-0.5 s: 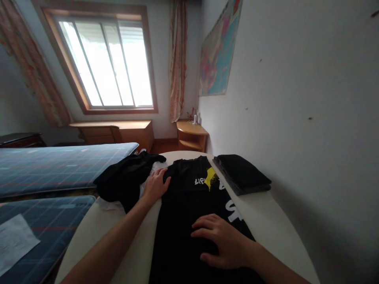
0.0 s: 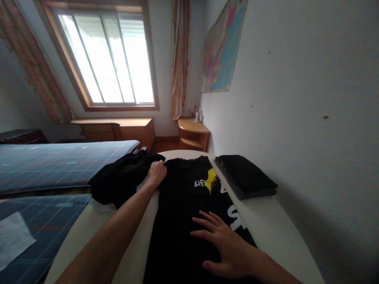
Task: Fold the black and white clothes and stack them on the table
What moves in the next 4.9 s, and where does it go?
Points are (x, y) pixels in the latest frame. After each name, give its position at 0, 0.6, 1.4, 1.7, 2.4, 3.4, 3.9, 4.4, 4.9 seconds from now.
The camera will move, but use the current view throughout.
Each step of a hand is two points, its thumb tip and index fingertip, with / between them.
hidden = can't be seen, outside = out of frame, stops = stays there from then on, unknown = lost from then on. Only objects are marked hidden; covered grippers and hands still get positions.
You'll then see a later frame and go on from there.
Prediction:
black T-shirt with yellow and white print: (194, 210) (195, 207) (196, 205) stops
left hand: (163, 166)/(163, 166) (165, 172)/(166, 162) (190, 203)/(196, 186) (190, 203)/(196, 186) (196, 204)/(197, 187) (224, 253)/(228, 221) (220, 239)/(221, 206) (181, 181)/(180, 172) (151, 164)/(152, 163)
right hand: (209, 272)/(191, 235) (204, 227)/(197, 216) (190, 165)/(188, 161) (189, 163)/(190, 159) (189, 165)/(191, 161) (197, 172)/(200, 166) (194, 170)/(197, 163) (190, 166)/(192, 161) (175, 168)/(176, 167)

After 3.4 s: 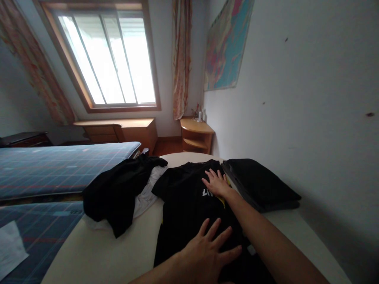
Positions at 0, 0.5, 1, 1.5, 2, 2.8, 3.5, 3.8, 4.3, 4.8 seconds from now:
left hand: outside/(245, 247) (237, 273)/(235, 225) (185, 192)/(184, 181) (150, 172)/(152, 170) (162, 181)/(157, 164) (169, 192)/(166, 177) (167, 194)/(164, 179) (165, 187)/(165, 182) (173, 200)/(167, 184) (166, 202)/(168, 196)
right hand: (202, 179)/(206, 171) (199, 176)/(201, 168) (194, 171)/(196, 166) (178, 174)/(178, 173) (172, 180)/(177, 170) (183, 175)/(181, 175) (184, 182)/(177, 179) (188, 178)/(183, 177) (185, 177)/(186, 172) (191, 174)/(189, 169)

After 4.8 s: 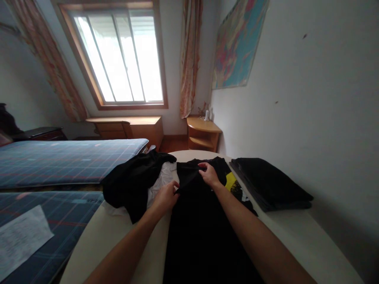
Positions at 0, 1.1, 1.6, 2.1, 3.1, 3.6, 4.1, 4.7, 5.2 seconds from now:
right hand: (200, 171)/(198, 166) (178, 163)/(180, 165) (182, 167)/(180, 161) (186, 163)/(189, 162) (183, 170)/(186, 166) (186, 164)/(189, 161) (194, 162)/(195, 161) (206, 165)/(208, 162) (198, 167)/(198, 165)

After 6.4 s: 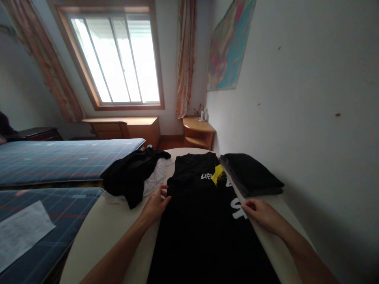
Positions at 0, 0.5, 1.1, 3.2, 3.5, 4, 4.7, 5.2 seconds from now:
left hand: (170, 197)/(168, 189) (167, 196)/(167, 188) (166, 209)/(163, 195) (168, 189)/(174, 186) (169, 189)/(176, 181) (169, 190)/(177, 181) (168, 187)/(172, 183) (168, 187)/(171, 188)
right hand: (242, 205)/(245, 212) (242, 205)/(246, 212) (243, 221)/(241, 209) (219, 281)/(214, 280) (199, 209)/(198, 210) (179, 187)/(179, 181) (174, 185)/(177, 177) (176, 171)/(179, 172)

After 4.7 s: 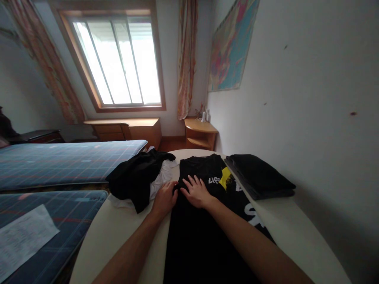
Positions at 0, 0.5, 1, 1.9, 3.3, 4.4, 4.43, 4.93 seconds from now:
black T-shirt with yellow and white print: (211, 213) (211, 212) (210, 211) (222, 212) (226, 213) (227, 219) (227, 219) (230, 219)
left hand: (175, 190)/(179, 186) (174, 190)/(178, 191) (177, 191)/(178, 193) (208, 194)/(213, 194) (218, 217)/(216, 201) outside outside outside/(240, 283)
right hand: (181, 188)/(183, 180) (182, 173)/(185, 174) (182, 171)/(181, 166) (204, 166)/(199, 156) (222, 173)/(216, 170) (215, 190)/(215, 190) (215, 190)/(215, 190) (214, 184)/(213, 183)

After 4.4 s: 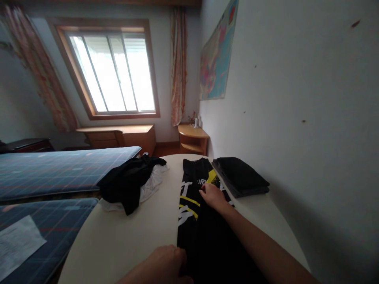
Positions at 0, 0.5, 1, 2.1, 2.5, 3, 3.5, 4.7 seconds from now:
black T-shirt with yellow and white print: (208, 215) (211, 214) (212, 215) (213, 214) (211, 214) (211, 214) (194, 210) (187, 210)
left hand: (185, 282)/(184, 279) (205, 283)/(216, 269) outside (183, 206)/(184, 199) (182, 204)/(185, 199) (185, 211)/(182, 212) (169, 197)/(168, 200) (164, 273)/(172, 271)
right hand: (201, 190)/(202, 190) (200, 184)/(199, 184) (200, 187)/(199, 186) (221, 189)/(216, 188) (237, 220)/(229, 218) (245, 226)/(249, 231) (223, 220)/(226, 224) (187, 212)/(179, 210)

